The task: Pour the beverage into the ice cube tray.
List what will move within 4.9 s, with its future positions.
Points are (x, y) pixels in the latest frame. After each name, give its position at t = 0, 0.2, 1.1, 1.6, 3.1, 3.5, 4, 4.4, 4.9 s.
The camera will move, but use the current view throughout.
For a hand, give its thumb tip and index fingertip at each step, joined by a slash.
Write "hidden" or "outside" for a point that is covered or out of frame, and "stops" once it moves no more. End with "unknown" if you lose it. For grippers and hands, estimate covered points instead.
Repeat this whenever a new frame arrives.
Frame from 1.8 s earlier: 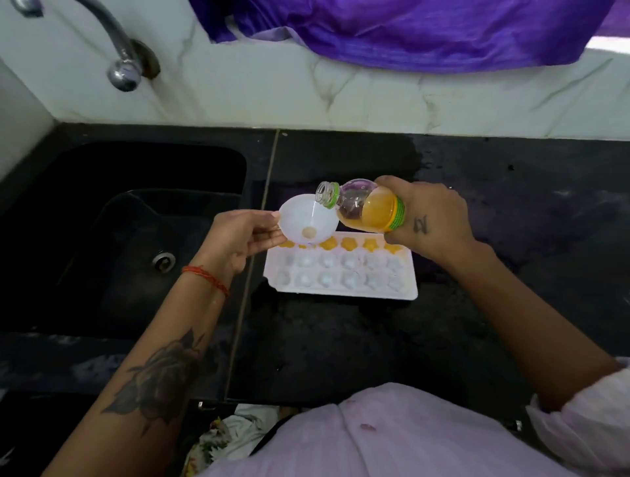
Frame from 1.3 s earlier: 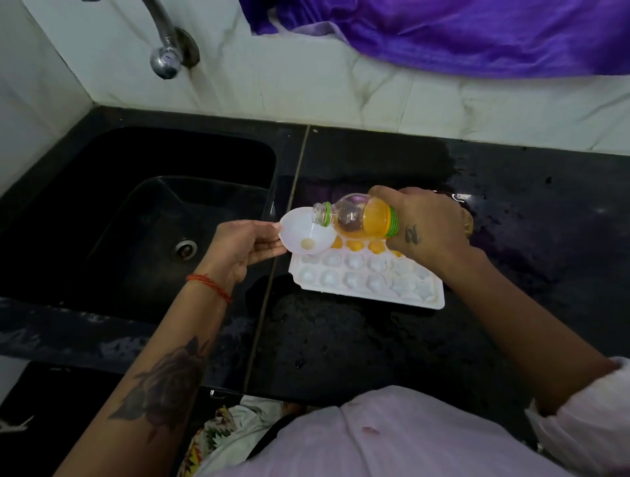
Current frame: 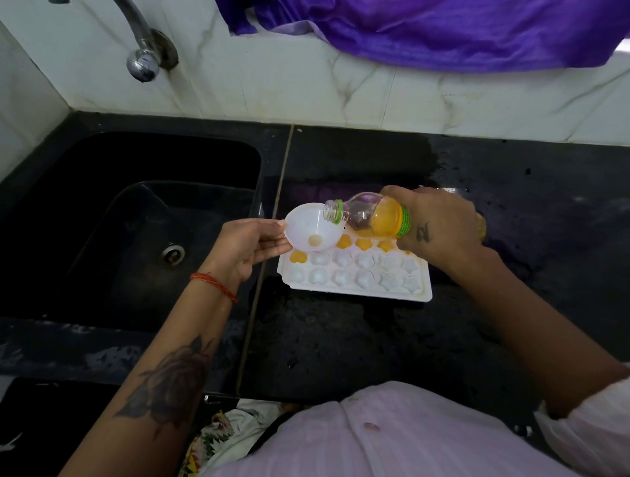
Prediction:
orange drink bottle: (402, 219) (412, 224) (421, 225) (439, 230) (471, 240) (469, 241) (494, 248) (498, 248) (502, 247)
white plastic funnel: (314, 227) (317, 231) (325, 228) (344, 233) (370, 236) (371, 235) (393, 235) (396, 238) (400, 238)
left hand: (285, 229)/(286, 228) (290, 233)/(290, 232) (298, 228)/(298, 228) (316, 232)/(317, 232) (341, 234)/(344, 233) (341, 232)/(344, 231) (365, 232)/(366, 232) (370, 234)/(370, 234) (372, 231)/(373, 232)
right hand: (395, 232)/(382, 188) (408, 230)/(390, 192) (408, 236)/(399, 190) (431, 232)/(416, 198) (463, 244)/(452, 204) (458, 248)/(452, 205) (480, 250)/(476, 209) (486, 250)/(481, 208) (484, 256)/(486, 210)

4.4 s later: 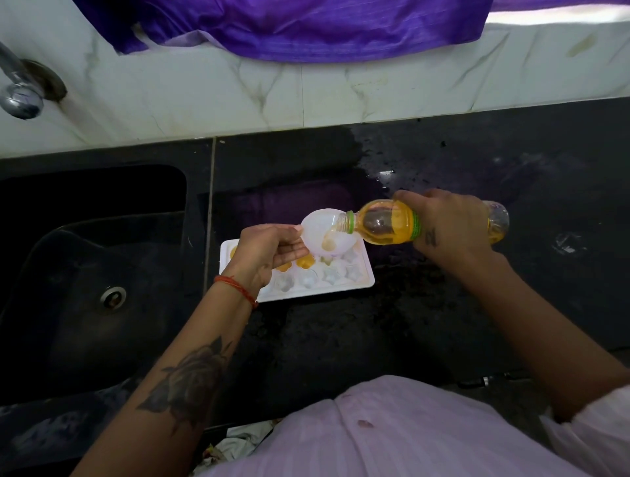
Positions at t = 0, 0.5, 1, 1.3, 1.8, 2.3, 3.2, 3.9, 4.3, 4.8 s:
orange drink bottle: (419, 222) (422, 220) (437, 224) (444, 224) (446, 223) (440, 223) (320, 225) (318, 226) (314, 231) (340, 232)
white plastic funnel: (328, 232) (331, 231) (345, 231) (349, 231) (351, 231) (347, 230) (224, 261) (229, 269) (225, 268) (251, 263)
left hand: (302, 233)/(302, 233) (303, 231)/(304, 231) (316, 231)/(317, 230) (320, 230)/(323, 229) (322, 230)/(325, 230) (319, 230)/(320, 230) (192, 269)/(196, 267) (197, 276)/(200, 274) (194, 276)/(196, 273) (219, 270)/(221, 269)
right hand: (410, 226)/(397, 188) (409, 232)/(401, 189) (422, 230)/(416, 187) (429, 227)/(421, 185) (436, 226)/(423, 187) (422, 230)/(416, 189) (314, 235)/(288, 196) (317, 228)/(285, 198) (309, 240)/(282, 204) (335, 237)/(310, 204)

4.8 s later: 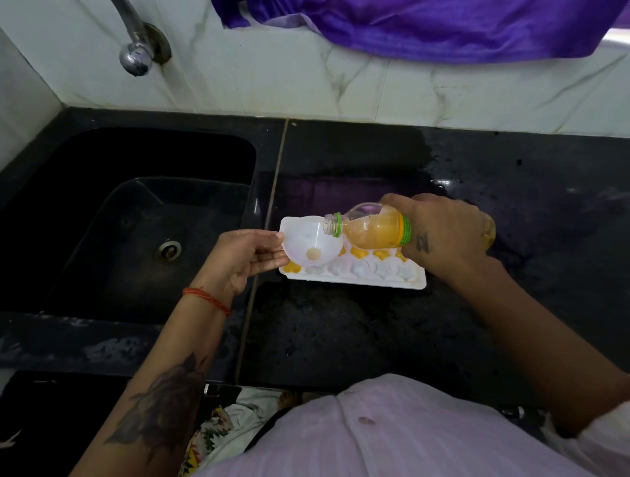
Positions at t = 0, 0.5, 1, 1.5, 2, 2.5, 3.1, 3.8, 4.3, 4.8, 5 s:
orange drink bottle: (407, 228) (409, 229) (413, 228) (433, 236) (436, 234) (441, 233) (462, 241) (460, 241) (496, 250) (507, 254) (506, 253)
white plastic funnel: (312, 241) (312, 243) (312, 239) (337, 242) (337, 244) (343, 237) (361, 244) (363, 242) (391, 243) (395, 245) (396, 245)
left hand: (283, 241)/(285, 241) (283, 244)/(285, 243) (283, 239)/(284, 238) (308, 241)/(307, 240) (310, 243)/(308, 242) (312, 236)/(313, 235) (332, 240)/(331, 240) (335, 237)/(333, 238) (362, 238)/(364, 238) stops
right hand: (399, 232)/(381, 195) (407, 229)/(385, 193) (399, 240)/(387, 195) (418, 237)/(406, 204) (431, 232)/(411, 201) (424, 239)/(417, 201) (452, 238)/(437, 205) (448, 243)/(437, 208) (480, 253)/(474, 213) (489, 254)/(484, 210) (488, 255)/(484, 210)

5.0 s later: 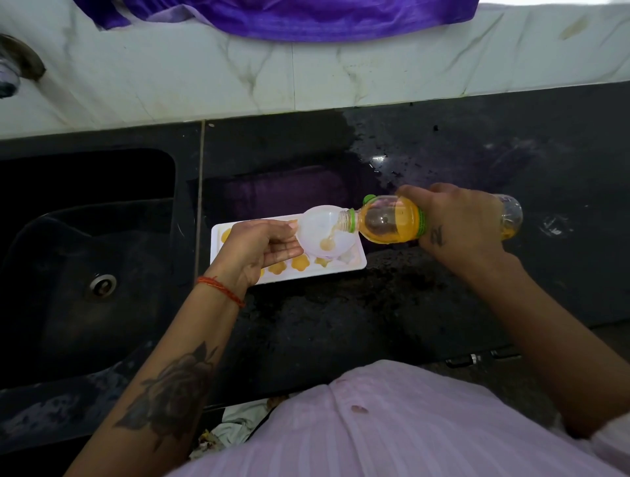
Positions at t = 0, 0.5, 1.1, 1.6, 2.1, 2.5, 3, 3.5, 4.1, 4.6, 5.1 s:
orange drink bottle: (426, 218) (425, 218) (453, 221) (451, 220) (446, 216) (417, 183) (335, 118) (327, 134) (326, 138) stops
white plastic funnel: (327, 231) (329, 226) (349, 230) (348, 229) (346, 225) (335, 209) (272, 165) (260, 182) (249, 178) stops
green bottle cap: (369, 200) (369, 200) (369, 200) (369, 200) (369, 200) (369, 200) (369, 200) (369, 200) (376, 200) (330, 62) (330, 71)
left hand: (296, 231)/(298, 231) (297, 226)/(300, 225) (319, 227)/(321, 227) (318, 227)/(319, 226) (316, 224)/(318, 222) (302, 209)/(305, 209) (246, 172)/(249, 170) (238, 182)/(236, 180) (297, 130)/(279, 103) (357, 119)/(328, 89) (355, 123)/(325, 93)
right hand: (412, 223)/(399, 181) (407, 225)/(400, 184) (436, 224)/(426, 186) (433, 223)/(424, 185) (425, 221)/(420, 183) (398, 218)/(403, 154) (314, 148)/(340, 102) (315, 171)/(334, 138) (381, 203)/(367, 197) (329, 70)/(312, 59) (331, 71)/(312, 71)

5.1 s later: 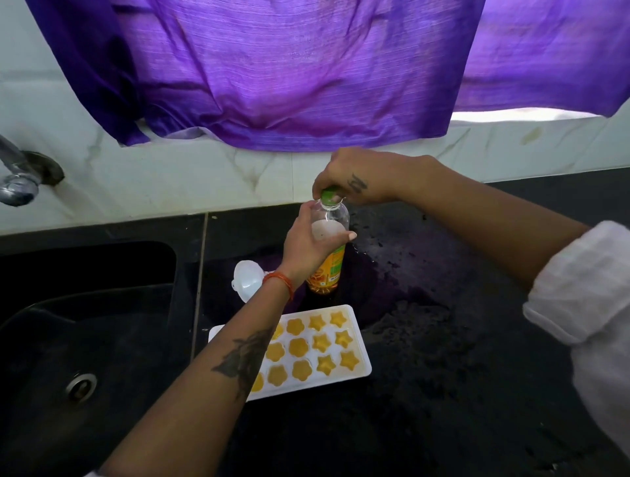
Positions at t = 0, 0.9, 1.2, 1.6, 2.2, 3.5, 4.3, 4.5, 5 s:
orange drink bottle: (328, 246) (330, 245) (330, 244) (328, 243) (332, 244) (345, 241) (320, 181) (311, 175) (305, 180)
white plastic funnel: (249, 279) (249, 279) (249, 279) (249, 279) (249, 279) (256, 277) (246, 254) (241, 258) (241, 274)
green bottle cap: (330, 195) (336, 190) (334, 189) (330, 191) (341, 195) (348, 188) (316, 126) (306, 126) (303, 129)
left hand: (353, 232)/(324, 203) (347, 243)/(323, 203) (349, 242)/(321, 205) (348, 242)/(319, 206) (353, 248)/(324, 209) (274, 287)/(246, 251) (264, 269)/(237, 246) (261, 275)/(231, 252) (247, 279)/(236, 254)
right hand: (331, 192)/(313, 190) (322, 196)/(332, 181) (317, 186)/(345, 182) (318, 197)/(331, 181) (325, 193)/(339, 182) (330, 256)/(357, 221) (301, 190)/(325, 163) (292, 183)/(315, 160) (292, 210)/(307, 191)

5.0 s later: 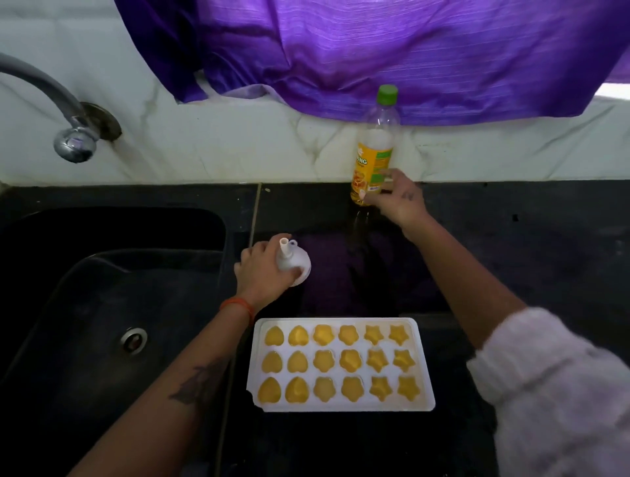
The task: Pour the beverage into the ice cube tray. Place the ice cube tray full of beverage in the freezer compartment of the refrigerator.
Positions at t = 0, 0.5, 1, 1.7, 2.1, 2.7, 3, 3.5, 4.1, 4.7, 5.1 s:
white plastic funnel: (292, 262) (304, 221) (303, 199) (297, 205) (297, 205) hidden hidden hidden hidden hidden hidden
left hand: (298, 268)/(288, 238) (304, 213)/(300, 204) (302, 187)/(296, 176) (238, 338)/(230, 307) outside outside unknown
right hand: (358, 196)/(378, 174) (399, 339)/(384, 306) (399, 341)/(383, 308) (356, 331)/(356, 299) outside/(205, 423) outside unknown

